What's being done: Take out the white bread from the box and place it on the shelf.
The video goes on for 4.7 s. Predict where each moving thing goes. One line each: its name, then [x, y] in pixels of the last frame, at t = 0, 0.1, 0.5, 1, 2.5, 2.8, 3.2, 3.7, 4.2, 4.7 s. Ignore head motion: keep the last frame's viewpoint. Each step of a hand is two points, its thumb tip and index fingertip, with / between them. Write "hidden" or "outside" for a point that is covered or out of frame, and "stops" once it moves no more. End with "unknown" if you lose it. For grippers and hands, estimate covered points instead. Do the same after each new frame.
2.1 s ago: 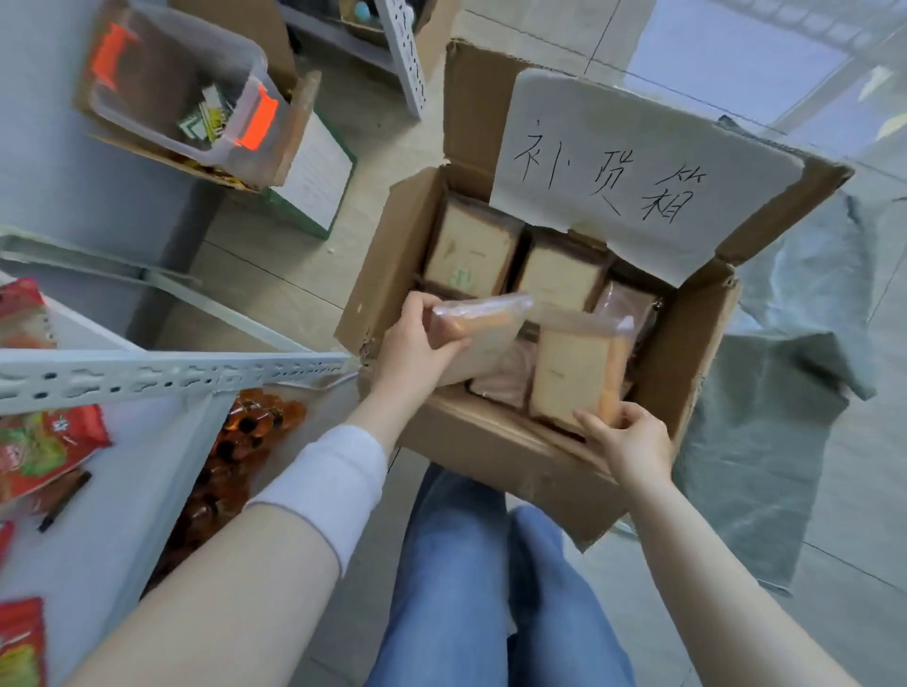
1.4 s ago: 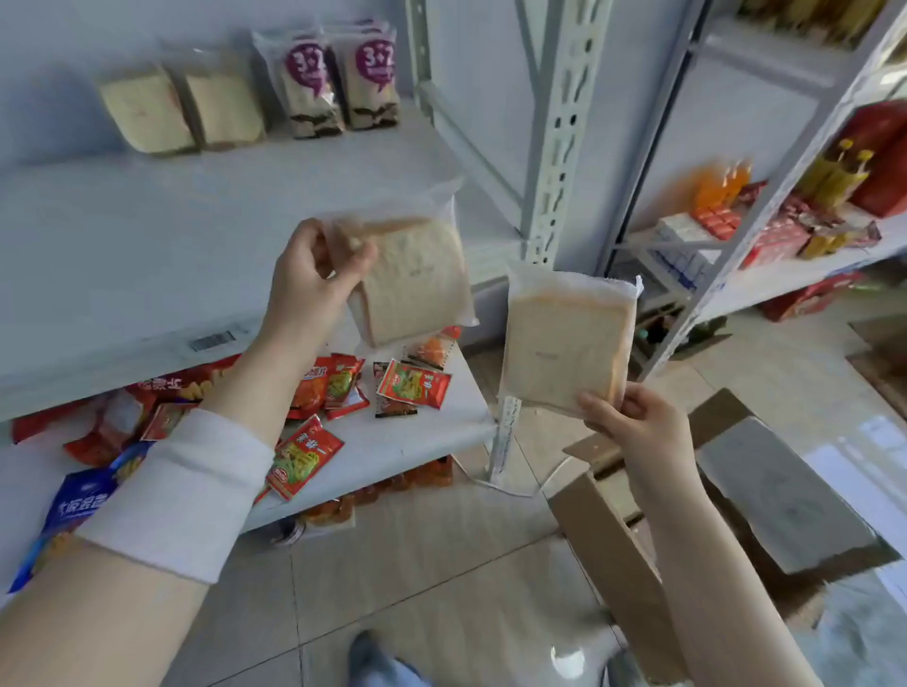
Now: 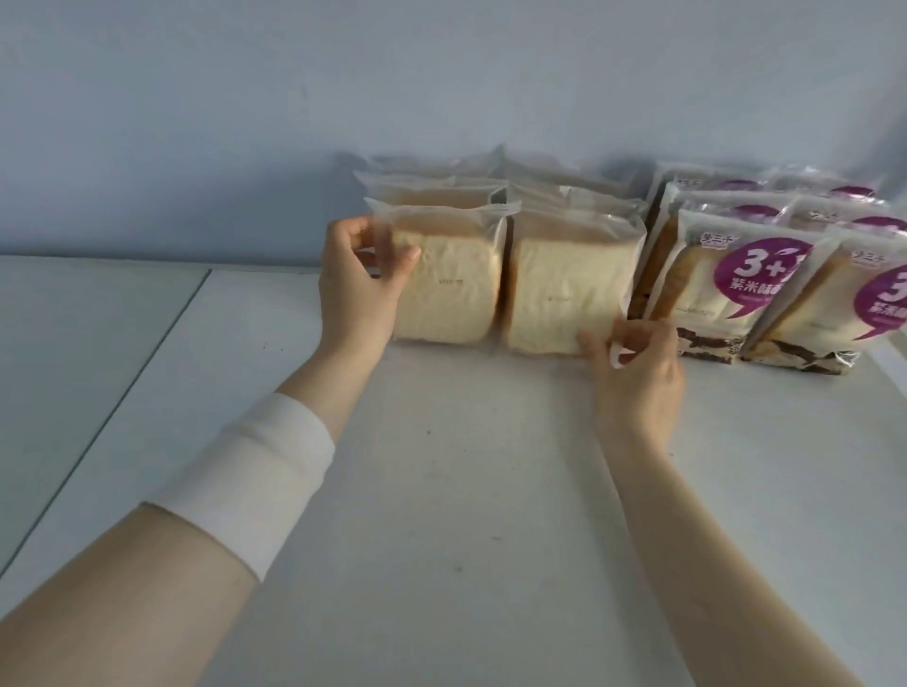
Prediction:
bagged white bread with green sachet: outside outside outside outside outside outside outside hidden outside [436, 352]
bagged white bread: hidden hidden hidden hidden outside outside outside hidden outside [582, 394]
left hand: [413, 246]/[374, 226] [401, 255]/[352, 223] [608, 577]/[630, 493] unknown
right hand: [587, 329]/[624, 322] [584, 344]/[632, 324] outside/[872, 590] unknown

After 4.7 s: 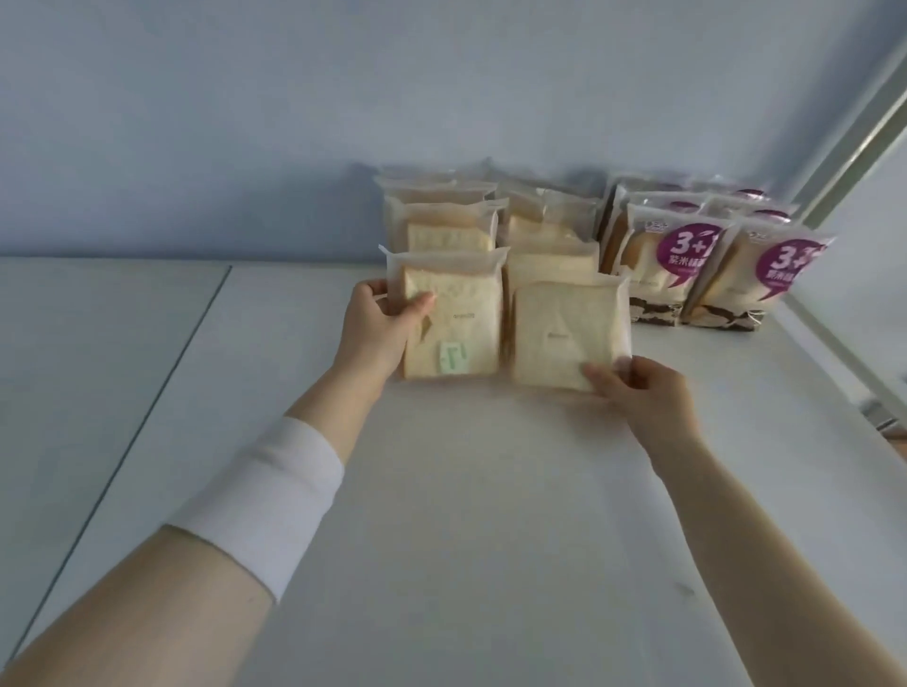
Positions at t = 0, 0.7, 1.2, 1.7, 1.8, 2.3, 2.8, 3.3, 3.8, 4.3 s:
bagged white bread with green sachet: [449, 319] [444, 296] stops
bagged white bread: [568, 333] [559, 312] stops
left hand: [427, 293]/[398, 287] [655, 496]/[673, 424] outside outside outside outside outside outside outside outside
right hand: [581, 363]/[605, 383] [776, 571]/[825, 511] unknown

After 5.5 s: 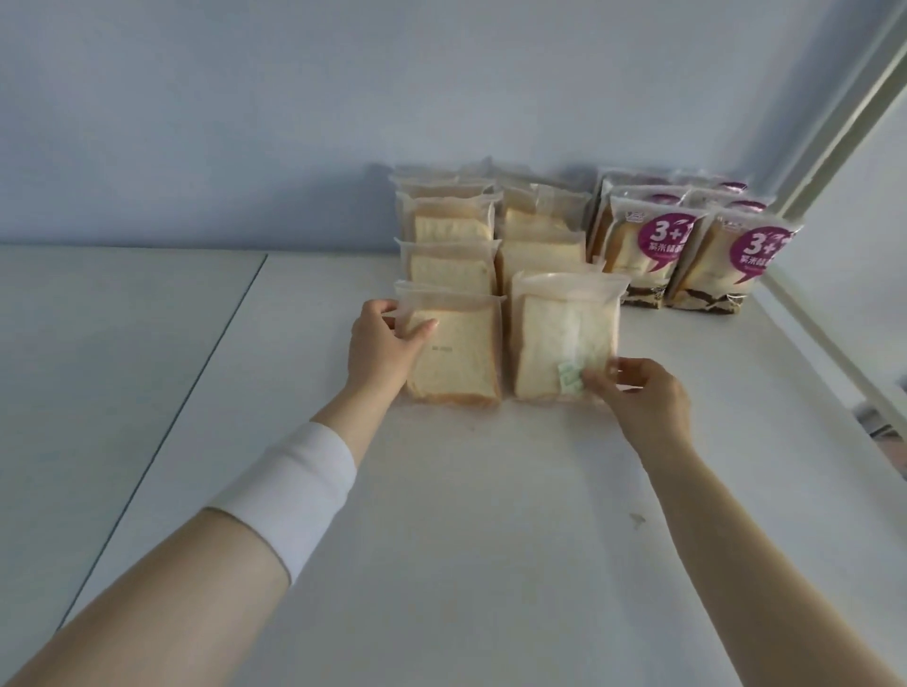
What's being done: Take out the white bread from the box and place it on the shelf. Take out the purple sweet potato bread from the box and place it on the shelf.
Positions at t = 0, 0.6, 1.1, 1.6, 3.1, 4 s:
left hand: [434, 320]/[394, 306] [682, 547]/[705, 479] outside outside outside outside
right hand: [581, 365]/[607, 360] [800, 627]/[849, 559] unknown

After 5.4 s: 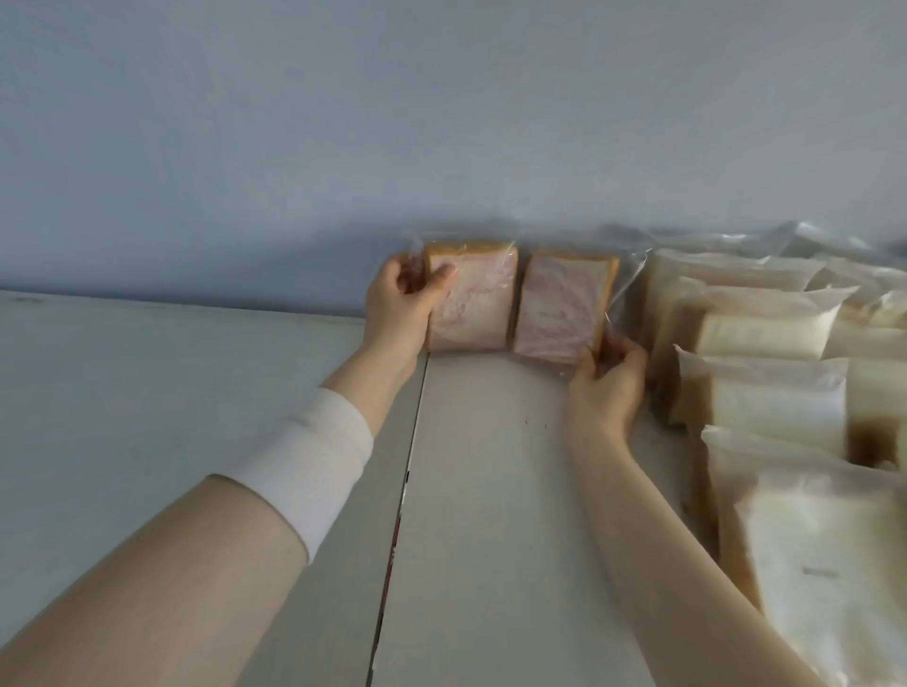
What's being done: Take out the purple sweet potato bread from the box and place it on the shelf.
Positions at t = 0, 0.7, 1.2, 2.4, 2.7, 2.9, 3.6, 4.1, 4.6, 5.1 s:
bagged purple sweet potato bread: [471, 296] [470, 275] stops
bagged purple sweet potato bread: [564, 306] [571, 286] stops
left hand: [447, 266]/[427, 262] [451, 325]/[410, 275] outside outside outside outside outside unknown
right hand: [584, 350]/[602, 337] [563, 398]/[622, 357] outside unknown

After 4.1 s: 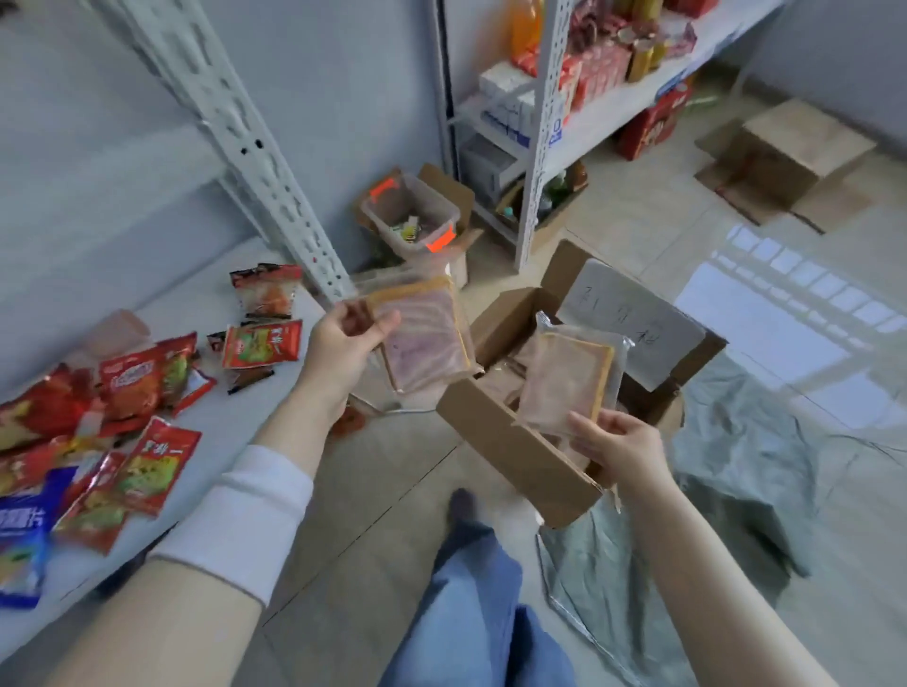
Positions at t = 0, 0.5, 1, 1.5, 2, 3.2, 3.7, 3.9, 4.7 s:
bagged purple sweet potato bread: [421, 334] outside outside outside outside hidden hidden hidden hidden
bagged purple sweet potato bread: [568, 381] outside outside outside outside hidden hidden hidden hidden
left hand: [397, 313]/[383, 309] outside outside outside outside outside [474, 453]/[495, 415] [529, 415]/[539, 388] [543, 351]/[535, 328]
right hand: [562, 414]/[570, 418] outside outside outside outside [89, 492]/[105, 415] [575, 533]/[598, 497] [606, 482]/[625, 460] [509, 393]/[519, 405]

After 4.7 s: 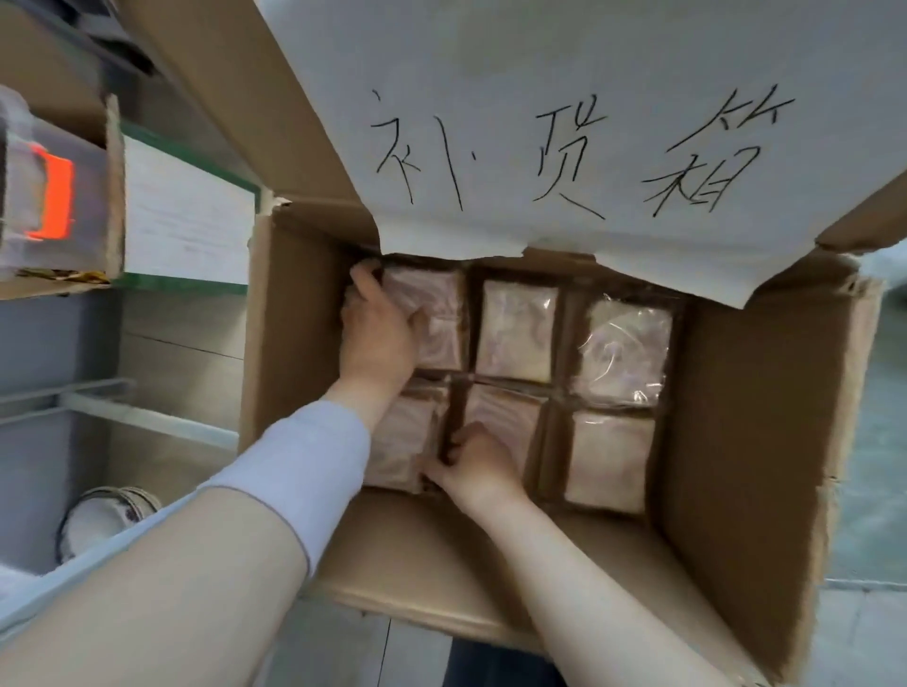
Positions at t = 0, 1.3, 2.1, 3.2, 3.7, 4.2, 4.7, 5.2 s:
bagged purple sweet potato bread: [424, 317] [311, 460] hidden hidden hidden hidden hidden hidden
bagged purple sweet potato bread: [402, 439] [541, 619] hidden hidden hidden hidden hidden hidden
left hand: [422, 308]/[374, 266] [266, 503]/[237, 442] unknown
right hand: [415, 455]/[452, 436] [548, 593]/[587, 561] unknown

